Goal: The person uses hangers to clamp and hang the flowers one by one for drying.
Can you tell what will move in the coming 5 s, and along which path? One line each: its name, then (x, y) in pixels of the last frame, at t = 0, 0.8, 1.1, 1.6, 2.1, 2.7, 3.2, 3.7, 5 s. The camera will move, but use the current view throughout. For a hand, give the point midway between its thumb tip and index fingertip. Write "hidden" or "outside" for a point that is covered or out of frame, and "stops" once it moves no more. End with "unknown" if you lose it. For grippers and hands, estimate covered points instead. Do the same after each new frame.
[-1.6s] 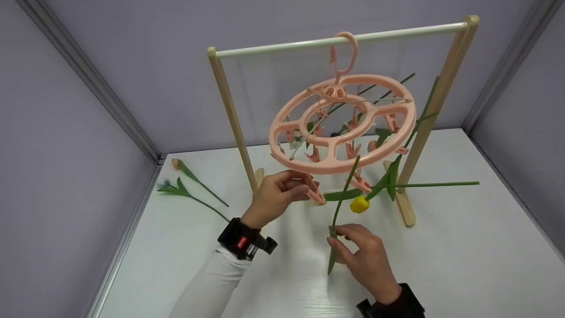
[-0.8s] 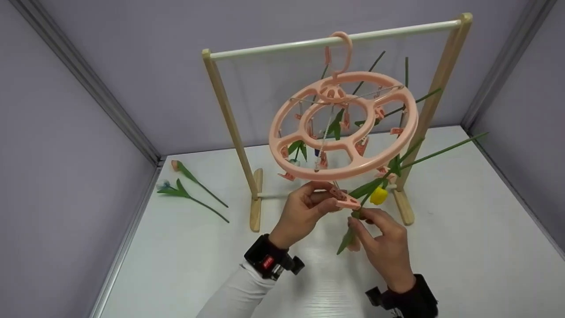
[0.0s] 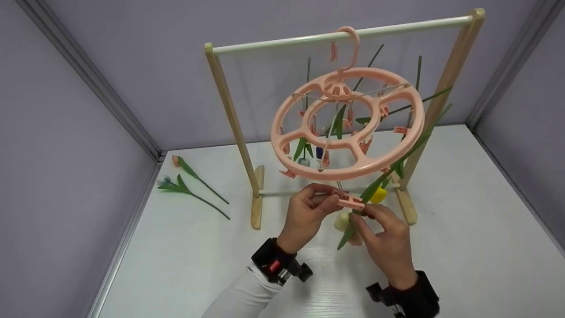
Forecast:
pink tulip with two leaves: (362, 208) (355, 193) (346, 192) (343, 190) (335, 191) (332, 189) stops
light blue tulip: (192, 194) (192, 194) (192, 194) (192, 194) (192, 194) (192, 194) (192, 194) (192, 194) (194, 206)
left hand: (337, 194) (336, 185) (333, 183) (330, 182) (326, 181) (320, 177) (306, 178) (241, 198) (222, 218)
right hand: (353, 210) (352, 208) (351, 210) (352, 214) (354, 219) (355, 223) (360, 225) (384, 229) (390, 228)

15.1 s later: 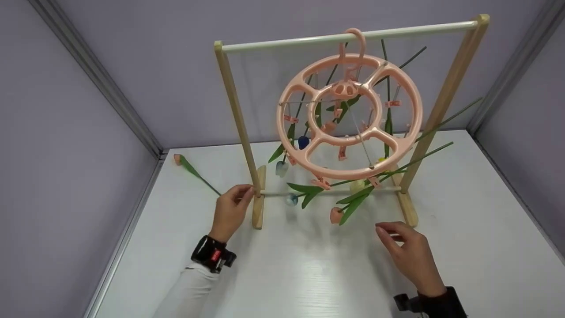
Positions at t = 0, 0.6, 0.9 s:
peach tulip with one leaf: (200, 177) (200, 177) (201, 190)
left hand: (256, 188) (215, 200) (217, 208)
right hand: (376, 224) (387, 222) (395, 221)

